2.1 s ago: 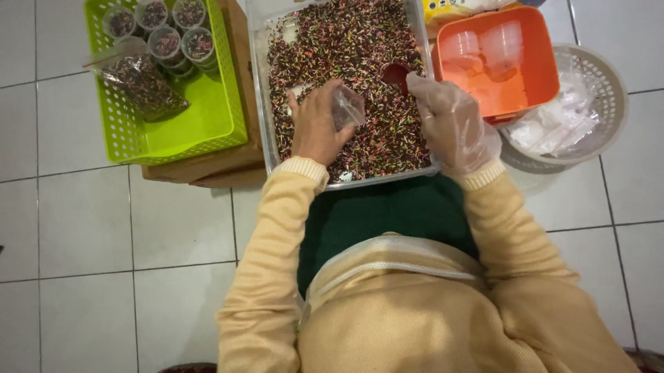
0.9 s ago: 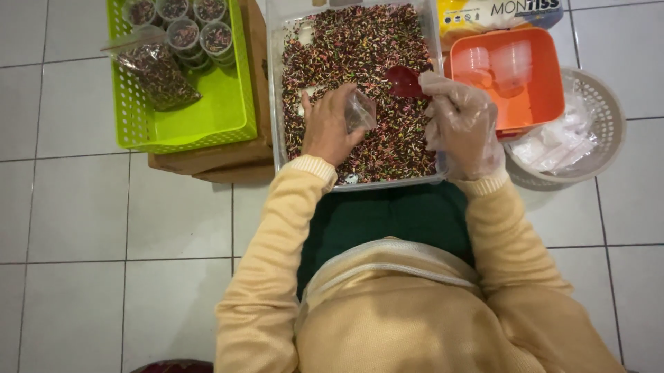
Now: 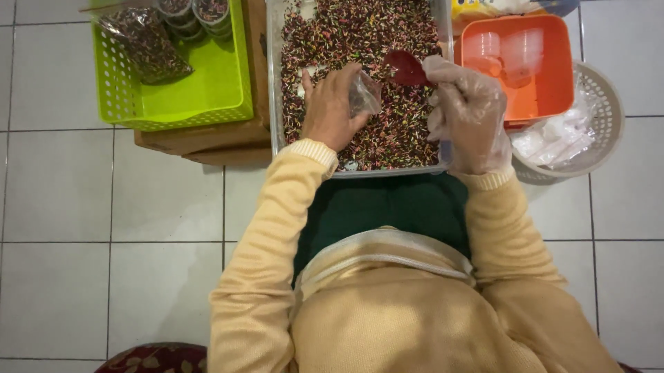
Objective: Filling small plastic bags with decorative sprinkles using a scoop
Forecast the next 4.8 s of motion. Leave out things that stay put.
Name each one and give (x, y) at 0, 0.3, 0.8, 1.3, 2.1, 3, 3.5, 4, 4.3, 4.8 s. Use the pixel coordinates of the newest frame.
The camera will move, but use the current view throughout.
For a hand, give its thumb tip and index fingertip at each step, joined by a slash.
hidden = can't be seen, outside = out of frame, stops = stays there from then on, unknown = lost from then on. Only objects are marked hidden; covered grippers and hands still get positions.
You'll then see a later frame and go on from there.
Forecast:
dark red plastic scoop: (405, 67) (413, 61) (410, 70) (412, 44) (390, 66) (408, 63) (410, 67) (411, 51) (415, 61) (423, 56)
right hand: (440, 78)/(426, 79) (444, 72)/(433, 67) (451, 73)/(435, 73) (443, 67)/(427, 50) (429, 81)/(419, 85) (436, 81)/(429, 74) (444, 74)/(429, 77) (443, 67)/(431, 59) (444, 62)/(430, 68) (449, 70)/(439, 60)

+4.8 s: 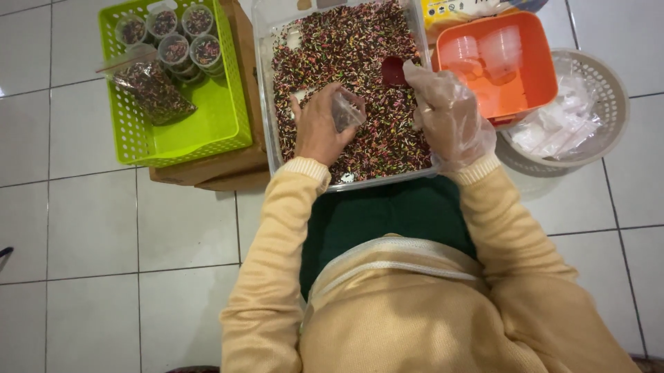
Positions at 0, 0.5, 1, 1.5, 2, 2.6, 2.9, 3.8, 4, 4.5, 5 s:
dark red plastic scoop: (393, 70) (379, 81) (389, 73) (392, 79) (389, 66) (371, 81) (389, 78) (397, 111) (385, 90) (406, 55) (382, 72)
right hand: (420, 80)/(408, 72) (416, 79)/(398, 85) (417, 87)/(410, 77) (424, 78)/(413, 76) (414, 78)/(408, 75) (410, 86)/(398, 87) (419, 84)/(408, 82) (441, 104)/(406, 107) (447, 87)/(396, 85) (431, 56)/(417, 46) (419, 72)/(403, 70)

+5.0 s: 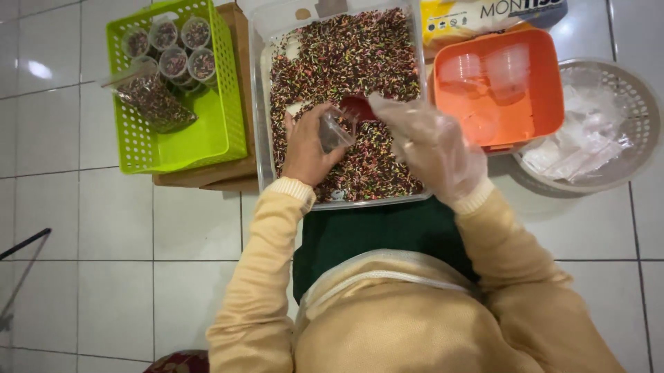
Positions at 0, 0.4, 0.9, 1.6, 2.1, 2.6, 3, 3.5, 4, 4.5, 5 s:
dark red plastic scoop: (357, 108) (388, 90) (366, 98) (369, 96) (365, 104) (338, 108) (358, 105) (341, 105) (368, 116) (333, 114) (353, 110)
right hand: (394, 110)/(379, 106) (409, 94)/(399, 91) (398, 106)/(388, 99) (407, 99)/(395, 92) (400, 107)/(389, 102) (379, 114)/(363, 109) (394, 103)/(380, 98) (378, 112)/(365, 103) (397, 118)/(386, 115) (376, 122)/(362, 117) (393, 106)/(379, 103)

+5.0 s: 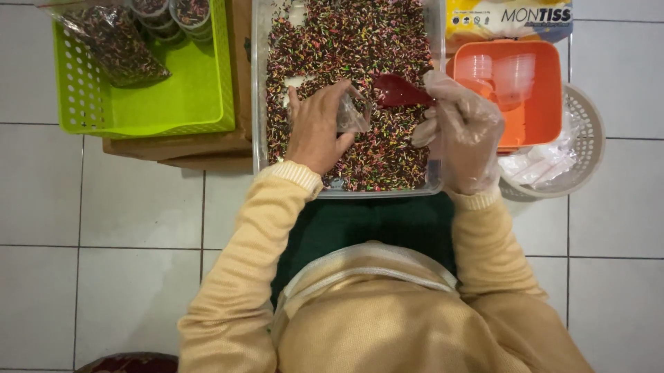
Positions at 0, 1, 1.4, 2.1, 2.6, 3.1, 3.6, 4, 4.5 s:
dark red plastic scoop: (395, 90) (392, 86) (407, 87) (406, 85) (399, 89) (401, 94) (387, 89) (411, 81) (397, 96)
small clear plastic bag: (353, 111) (352, 109) (352, 110) (352, 110) (351, 110) (352, 109) (350, 110) (326, 93) (349, 107)
left hand: (351, 132)/(348, 81) (352, 132)/(347, 80) (352, 134)/(346, 82) (354, 136)/(346, 84) (355, 135)/(346, 84) (355, 134)/(346, 83) (352, 132)/(345, 87) (330, 110)/(322, 93) (349, 130)/(342, 84)
right hand: (442, 92)/(428, 87) (443, 96)/(428, 89) (442, 95)/(431, 88) (437, 96)/(427, 90) (436, 104)/(427, 96) (434, 103)/(424, 97) (429, 110)/(417, 99) (453, 101)/(437, 88) (436, 101)/(425, 93)

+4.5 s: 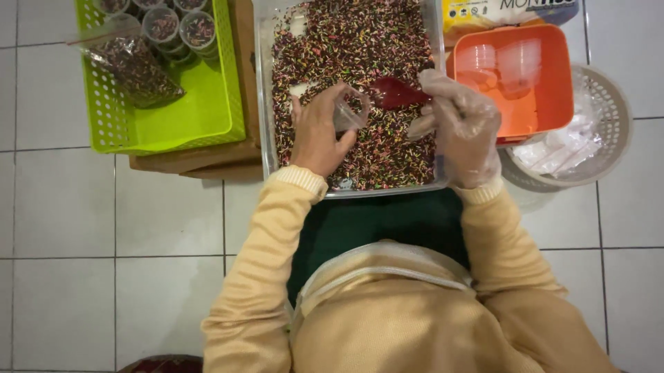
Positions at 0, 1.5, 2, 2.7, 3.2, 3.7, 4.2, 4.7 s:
dark red plastic scoop: (393, 93) (399, 99) (386, 98) (399, 99) (397, 99) (390, 94) (402, 106) (408, 99)
right hand: (432, 95)/(420, 88) (429, 101)/(418, 100) (425, 111)/(415, 103) (437, 103)/(426, 95) (424, 100)/(415, 98) (420, 109)/(417, 102) (441, 99)/(428, 94) (430, 105)/(422, 102)

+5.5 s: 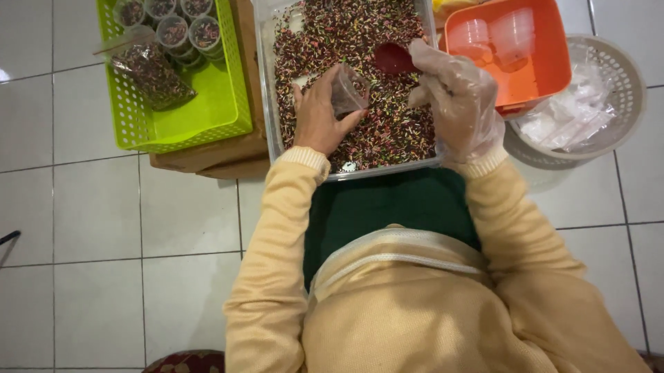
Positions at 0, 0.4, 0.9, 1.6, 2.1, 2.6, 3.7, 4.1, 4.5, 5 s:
dark red plastic scoop: (393, 58) (397, 69) (395, 63) (400, 40) (397, 51) (382, 66) (383, 66) (383, 72) stops
right hand: (423, 66)/(412, 56) (434, 62)/(421, 60) (417, 66)/(411, 60) (430, 42)/(415, 38) (426, 67)/(416, 59) (422, 68)/(411, 68) (418, 69)/(405, 69) (425, 67)/(413, 70) (417, 72)/(405, 70) (424, 75)/(413, 75)

